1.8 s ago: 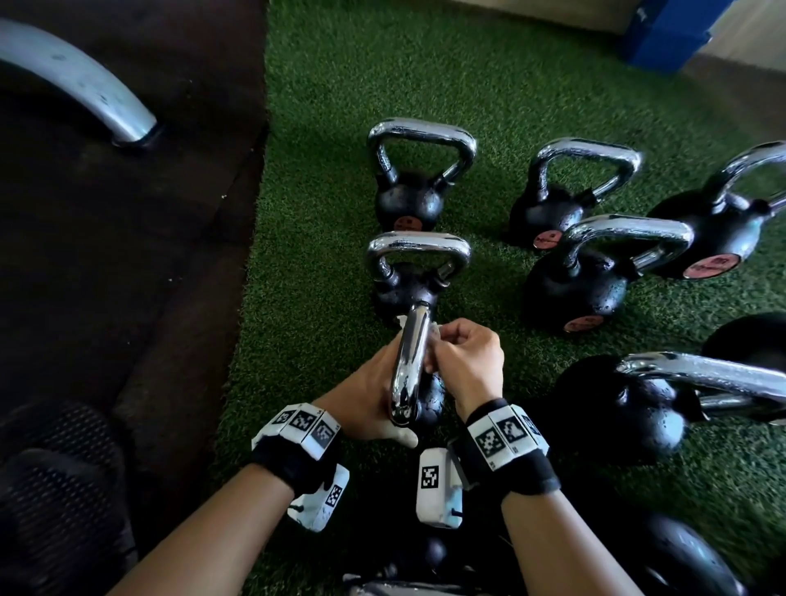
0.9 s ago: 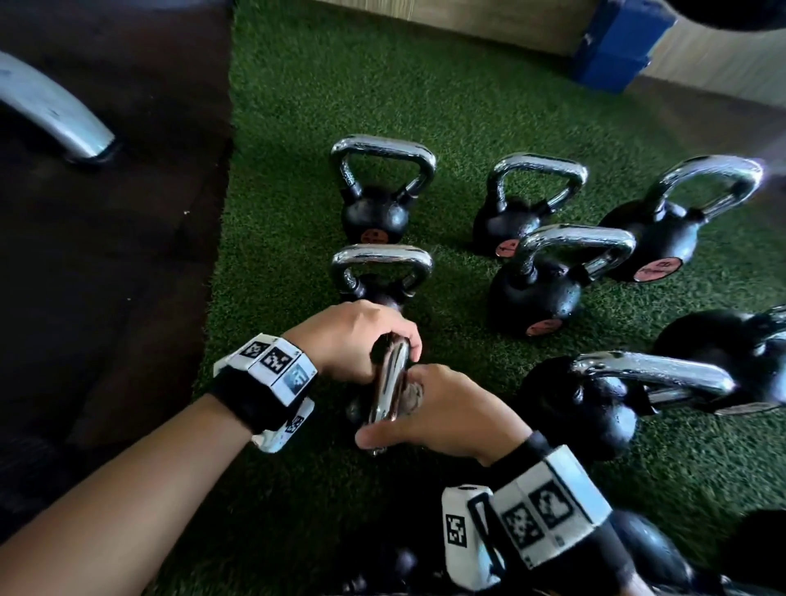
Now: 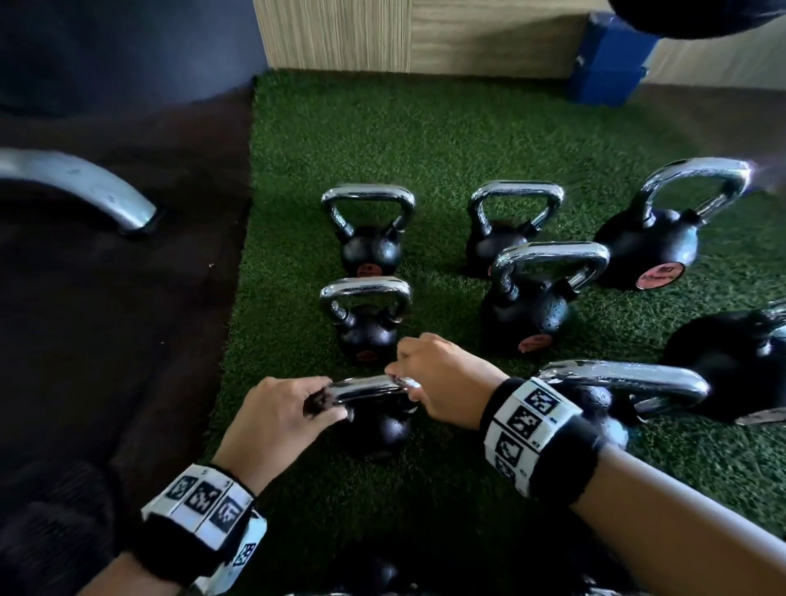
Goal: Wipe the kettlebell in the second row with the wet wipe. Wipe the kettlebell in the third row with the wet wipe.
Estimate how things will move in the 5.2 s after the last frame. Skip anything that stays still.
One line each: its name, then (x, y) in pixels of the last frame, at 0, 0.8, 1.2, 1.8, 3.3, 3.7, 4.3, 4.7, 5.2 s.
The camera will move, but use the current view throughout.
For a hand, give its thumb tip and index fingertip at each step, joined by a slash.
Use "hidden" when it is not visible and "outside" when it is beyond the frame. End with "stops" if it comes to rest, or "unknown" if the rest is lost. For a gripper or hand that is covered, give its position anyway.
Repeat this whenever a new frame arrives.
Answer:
white wet wipe: (407, 385) (454, 267) (387, 258) (356, 274) (407, 318) (421, 296) (351, 272) (367, 272) (318, 284)
black kettlebell with chrome handle: (366, 320) (366, 320) (366, 320) (355, 312) (350, 297) (346, 299) (346, 299) (384, 321) (378, 319)
left hand: (347, 410)/(340, 394) (282, 365)/(289, 340) (349, 341)/(339, 304) (368, 321)/(369, 303) (369, 321)/(371, 299) (315, 301)/(329, 276) (338, 259)/(353, 250) (365, 282)/(373, 271) (317, 295)/(317, 277)
right hand: (401, 389)/(388, 381) (458, 272)/(433, 269) (392, 255)/(375, 248) (356, 283)/(353, 282) (412, 320)/(404, 305) (423, 303)/(416, 288) (351, 265)/(377, 236) (386, 337)/(391, 316) (374, 332)/(386, 316)

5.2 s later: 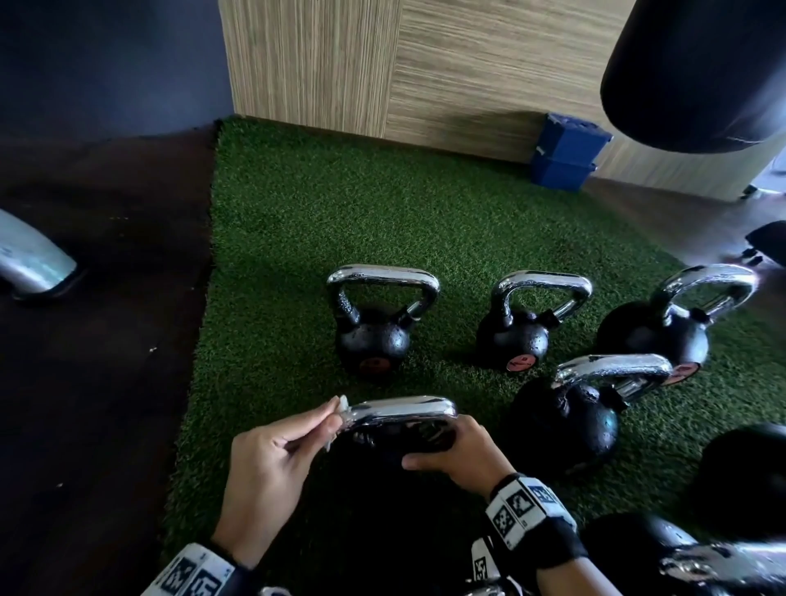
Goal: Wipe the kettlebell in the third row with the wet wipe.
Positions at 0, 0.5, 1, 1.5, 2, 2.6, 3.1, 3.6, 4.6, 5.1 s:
white wet wipe: (340, 412) (341, 445) (391, 388) (399, 385) (414, 383) (410, 464) (401, 466) (407, 358) (424, 392) (424, 381)
black kettlebell with chrome handle: (397, 439) (397, 441) (406, 431) (407, 429) (408, 430) (411, 426) (406, 425) (412, 426) (404, 427) (401, 423)
left hand: (338, 428)/(340, 401) (346, 462)/(339, 444) (387, 389)/(385, 376) (400, 392)/(397, 374) (413, 392)/(413, 372) (416, 482)/(409, 456) (406, 482)/(407, 461) (397, 359)/(401, 358) (412, 475)/(410, 369) (409, 475)/(404, 367)
right hand: (404, 468)/(409, 436) (405, 469)/(415, 436) (458, 472)/(440, 475) (419, 455)/(408, 424) (414, 446)/(405, 423) (414, 450)/(410, 436) (418, 459)/(407, 439) (408, 378)/(406, 336) (415, 401)/(412, 396) (418, 377)/(412, 373)

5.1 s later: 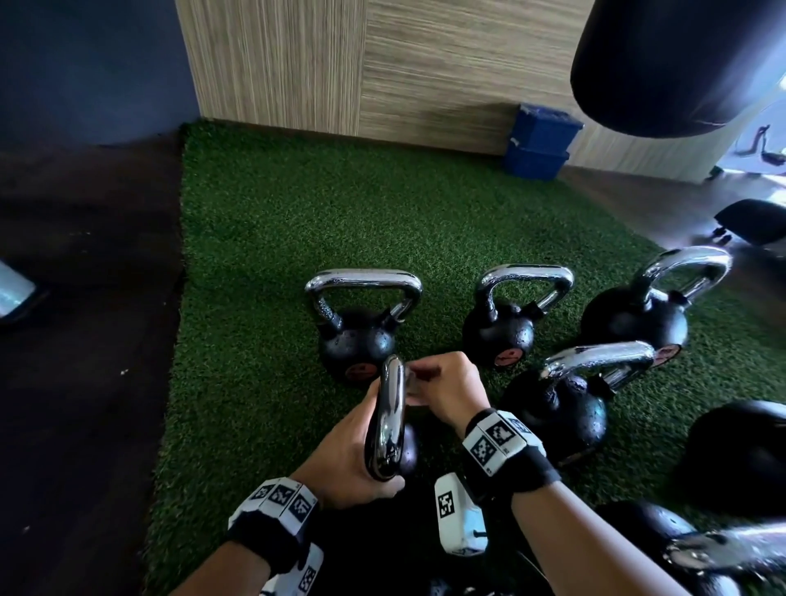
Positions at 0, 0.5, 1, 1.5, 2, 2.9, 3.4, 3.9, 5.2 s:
white wet wipe: (411, 385) (394, 374) (388, 414) (395, 424) (404, 454) (389, 427) (396, 412) (383, 387) (435, 422)
left hand: (402, 483)/(391, 372) (398, 468)/(395, 387) (396, 460)/(390, 393) (396, 468)/(393, 390) (396, 484)/(406, 384) (394, 491)/(406, 427) (397, 492)/(411, 390) (396, 496)/(395, 385) (364, 464)/(408, 391)
right hand: (405, 381)/(399, 378) (402, 373)/(391, 357) (389, 411)/(389, 398) (395, 430)/(388, 418) (402, 443)/(383, 449) (393, 434)/(375, 414) (392, 411)/(405, 402) (411, 401)/(407, 399) (456, 422)/(457, 429)

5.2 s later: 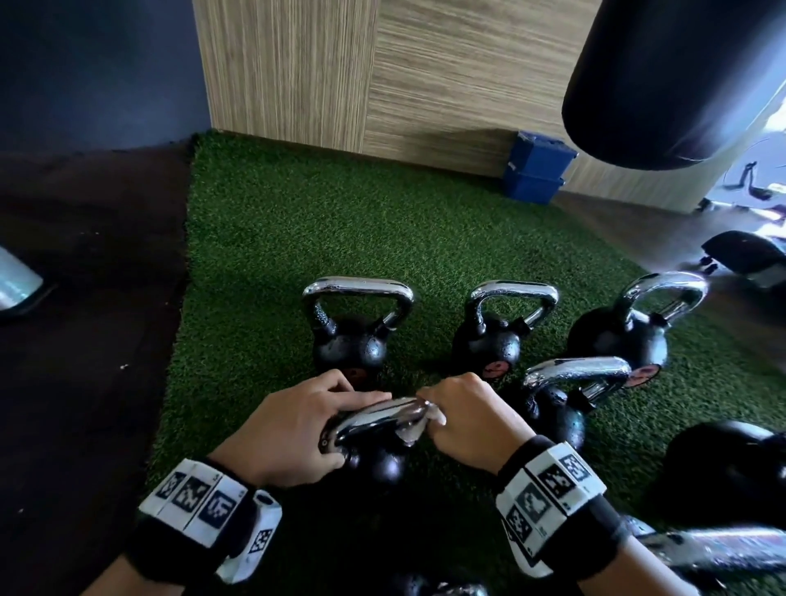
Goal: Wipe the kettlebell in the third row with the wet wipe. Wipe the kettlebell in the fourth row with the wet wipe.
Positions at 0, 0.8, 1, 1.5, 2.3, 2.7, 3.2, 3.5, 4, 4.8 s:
white wet wipe: (419, 421) (436, 324) (403, 287) (367, 270) (390, 278) (414, 298) (409, 310) (422, 304) (341, 255) (348, 276)
black kettlebell with chrome handle: (354, 333) (354, 333) (354, 333) (349, 325) (348, 323) stops
left hand: (350, 458)/(395, 390) (304, 381)/(293, 332) (335, 369)/(318, 312) (356, 365)/(341, 310) (356, 365)/(340, 310) (357, 366)/(340, 309) (356, 363)/(338, 309) (334, 376)/(327, 351) (321, 230)/(347, 242) (344, 272)/(351, 264)
right hand: (438, 422)/(439, 429) (443, 323)/(423, 319) (403, 283)/(405, 287) (364, 274)/(361, 256) (388, 274)/(386, 266) (415, 287)/(407, 282) (412, 319)/(400, 315) (426, 303)/(420, 302) (351, 251)/(356, 229) (373, 329)/(380, 319)

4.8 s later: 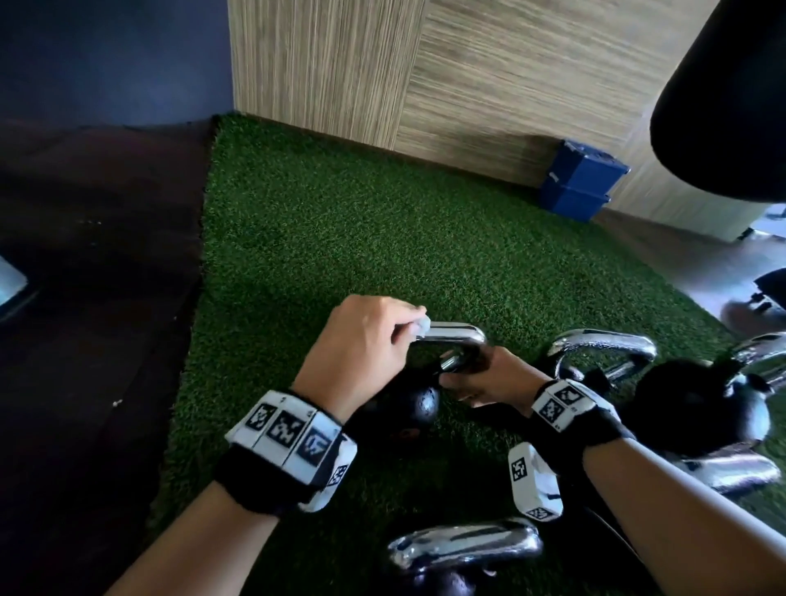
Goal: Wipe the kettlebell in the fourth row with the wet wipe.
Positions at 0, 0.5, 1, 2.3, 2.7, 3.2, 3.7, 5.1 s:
white wet wipe: (421, 327) (361, 338) (362, 370) (418, 308) (417, 314) (417, 335) (403, 405) (468, 336)
left hand: (417, 322)/(426, 310) (355, 342)/(354, 318) (365, 374)/(359, 353) (413, 313)/(415, 303) (416, 315)/(419, 301) (414, 341)/(417, 325) (402, 414)/(404, 389) (397, 482)/(386, 342)
right hand: (435, 385)/(441, 370) (437, 382)/(445, 365) (439, 381)/(448, 354) (417, 404)/(405, 390) (415, 401)/(410, 388) (412, 400)/(407, 391) (416, 403)/(407, 389) (459, 335)/(465, 325)

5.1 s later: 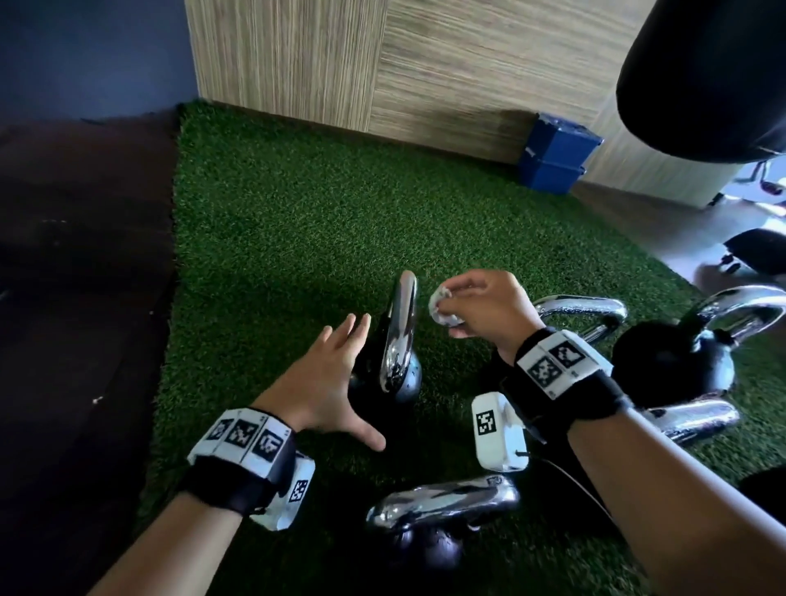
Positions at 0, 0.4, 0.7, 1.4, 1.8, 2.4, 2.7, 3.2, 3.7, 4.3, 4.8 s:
white wet wipe: (443, 307) (416, 318) (411, 325) (404, 285) (380, 290) (375, 334) (372, 325) hidden hidden (380, 304) (410, 299)
black kettlebell with chrome handle: (393, 350) (392, 348) (392, 349) (385, 340) (382, 335) (377, 330) (377, 333) (386, 345) stops
left hand: (382, 451)/(365, 320) (406, 412)/(390, 318) (398, 411)/(391, 322) (396, 395)/(397, 330) (392, 385)/(396, 335) (386, 376)/(396, 340) (383, 381)/(391, 346) (396, 399)/(407, 338) (392, 407)/(397, 326) (393, 410)/(398, 337) (391, 412)/(394, 334)
right hand: (434, 307)/(440, 297) (409, 321)/(415, 313) (403, 329)/(407, 323) (407, 285)/(404, 269) (395, 293)/(381, 277) (371, 338)/(379, 326) (374, 335)/(366, 325) (385, 351)/(371, 356) (387, 341)/(373, 331) (393, 321)/(396, 310) (402, 306)/(418, 305)

